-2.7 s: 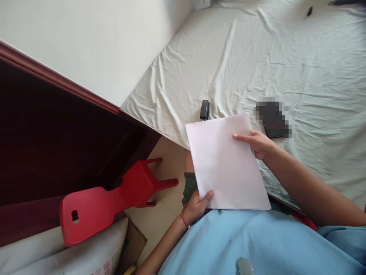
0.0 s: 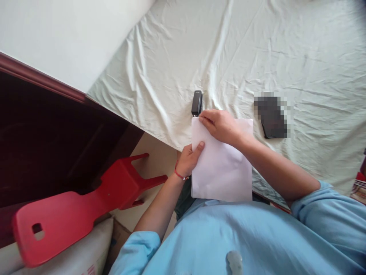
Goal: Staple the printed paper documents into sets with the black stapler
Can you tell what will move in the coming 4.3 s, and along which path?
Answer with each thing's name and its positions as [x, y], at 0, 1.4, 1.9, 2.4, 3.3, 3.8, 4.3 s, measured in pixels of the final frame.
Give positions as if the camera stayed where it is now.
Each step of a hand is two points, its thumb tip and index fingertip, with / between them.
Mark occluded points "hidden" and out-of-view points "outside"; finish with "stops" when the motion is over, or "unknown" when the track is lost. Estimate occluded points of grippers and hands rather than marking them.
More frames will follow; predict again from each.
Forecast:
stack of white printed papers: [222, 160] [222, 161] [222, 161] [216, 161] [218, 152] [217, 155] hidden
left hand: [204, 142]/[208, 143] [198, 138]/[195, 150] [203, 148]/[199, 158] [195, 144]/[198, 149] [196, 136]/[197, 143] [196, 139]/[198, 146] unknown
right hand: [201, 118]/[199, 123] [203, 116]/[202, 121] [205, 115]/[203, 120] [204, 116]/[202, 122] [204, 111]/[202, 113] [205, 114]/[191, 111] [203, 118]/[193, 115]

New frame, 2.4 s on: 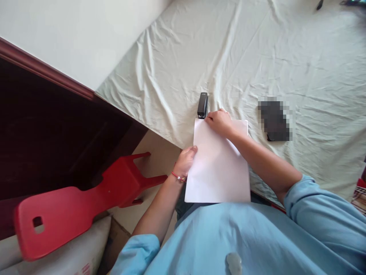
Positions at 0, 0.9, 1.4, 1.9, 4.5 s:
stack of white printed papers: [219, 161] [221, 153] [220, 155] hidden [224, 156]
right hand: [208, 117]/[207, 123] [209, 112]/[207, 115] [210, 115]/[197, 112] [208, 119]/[198, 116] [246, 141]/[240, 148]

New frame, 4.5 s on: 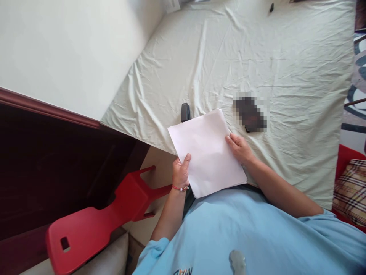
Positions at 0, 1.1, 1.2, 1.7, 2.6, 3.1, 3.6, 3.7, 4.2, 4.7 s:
left hand: [190, 153]/[191, 151] [186, 153]/[186, 148] [186, 152]/[185, 147] [191, 149]/[189, 145] [169, 140]/[170, 129] [180, 142]/[177, 135] [193, 163]/[198, 162] [193, 162]/[197, 164] [192, 164]/[197, 165] [193, 164]/[190, 164]
right hand: [224, 136]/[223, 143] [222, 154]/[218, 151] [220, 155]/[216, 153] [223, 141]/[219, 146] [221, 141]/[219, 145] [221, 140]/[218, 143] [226, 135]/[223, 138] [226, 135]/[223, 139] [221, 143]/[227, 149] [223, 141]/[230, 147]

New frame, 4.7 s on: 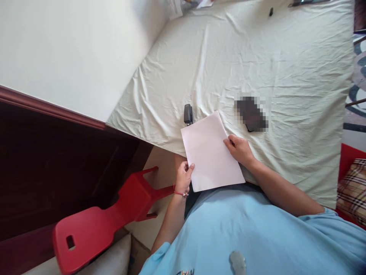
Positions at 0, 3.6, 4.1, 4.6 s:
left hand: [196, 162]/[193, 163] [252, 167]/[253, 153] [251, 166]/[253, 153] [198, 164]/[196, 166]

